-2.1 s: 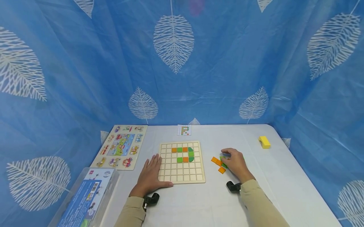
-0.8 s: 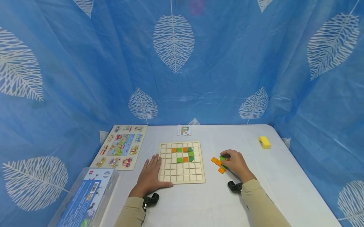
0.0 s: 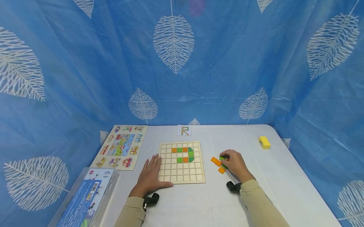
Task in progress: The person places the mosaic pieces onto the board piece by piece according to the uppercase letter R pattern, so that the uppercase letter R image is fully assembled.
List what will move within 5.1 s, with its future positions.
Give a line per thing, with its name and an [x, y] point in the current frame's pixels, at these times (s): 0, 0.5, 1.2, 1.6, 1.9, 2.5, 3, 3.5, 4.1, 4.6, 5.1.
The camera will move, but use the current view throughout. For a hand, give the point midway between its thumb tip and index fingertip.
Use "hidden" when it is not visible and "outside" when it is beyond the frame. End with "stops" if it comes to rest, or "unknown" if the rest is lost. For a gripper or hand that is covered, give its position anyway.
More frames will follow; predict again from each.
green square tile: [222, 158] [220, 157] [210, 155] [200, 156] [195, 156] [189, 157] [184, 157] [180, 157] [175, 156] stops
right hand: [222, 159] [221, 158] [210, 155] [200, 156] [195, 156] [188, 157] [184, 157] [179, 158] [174, 157] stops

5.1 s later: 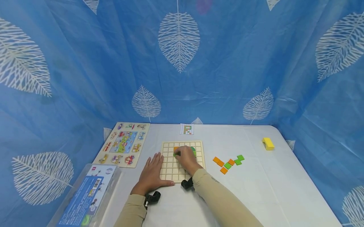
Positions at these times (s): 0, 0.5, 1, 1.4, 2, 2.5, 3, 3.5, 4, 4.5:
right hand: [176, 156] [180, 155] [190, 155] [197, 153] [209, 151] [218, 152] [217, 154] [215, 157] stops

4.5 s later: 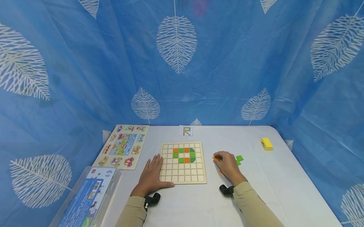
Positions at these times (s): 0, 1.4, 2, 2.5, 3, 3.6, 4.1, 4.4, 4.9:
orange square tile: [216, 160] [200, 160] [192, 161] [183, 161] [179, 161] [175, 160] stops
right hand: [215, 159] [199, 159] [191, 162] [182, 161] [177, 161] stops

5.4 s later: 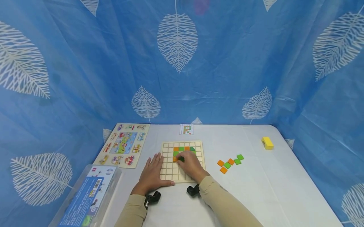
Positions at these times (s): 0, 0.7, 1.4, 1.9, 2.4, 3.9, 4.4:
right hand: [177, 161] [186, 160] [200, 155] [214, 152] [229, 150] [244, 152] [243, 154]

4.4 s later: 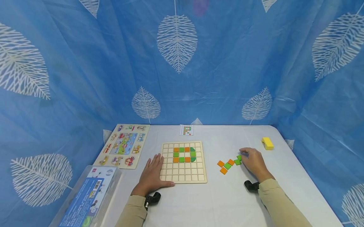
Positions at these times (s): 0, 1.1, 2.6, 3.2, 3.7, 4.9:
green square tile: [239, 158] [238, 156] [194, 159] [184, 162] [179, 164] [176, 165]
right hand: [243, 154] [241, 157] [195, 159] [185, 162] [180, 165] [176, 166]

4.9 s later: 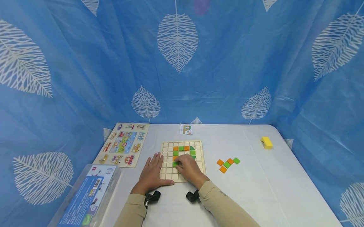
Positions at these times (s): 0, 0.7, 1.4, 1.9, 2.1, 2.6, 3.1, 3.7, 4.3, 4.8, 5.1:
orange square tile: [220, 163] [220, 163] [220, 163] [220, 163] [220, 163] [220, 163] [220, 163] [221, 162] [220, 162] [215, 161] [211, 162]
right hand: [176, 165] [180, 162] [197, 157] [210, 156] [215, 157] [222, 158] [221, 160] [221, 162] [222, 162] [217, 162] [211, 163]

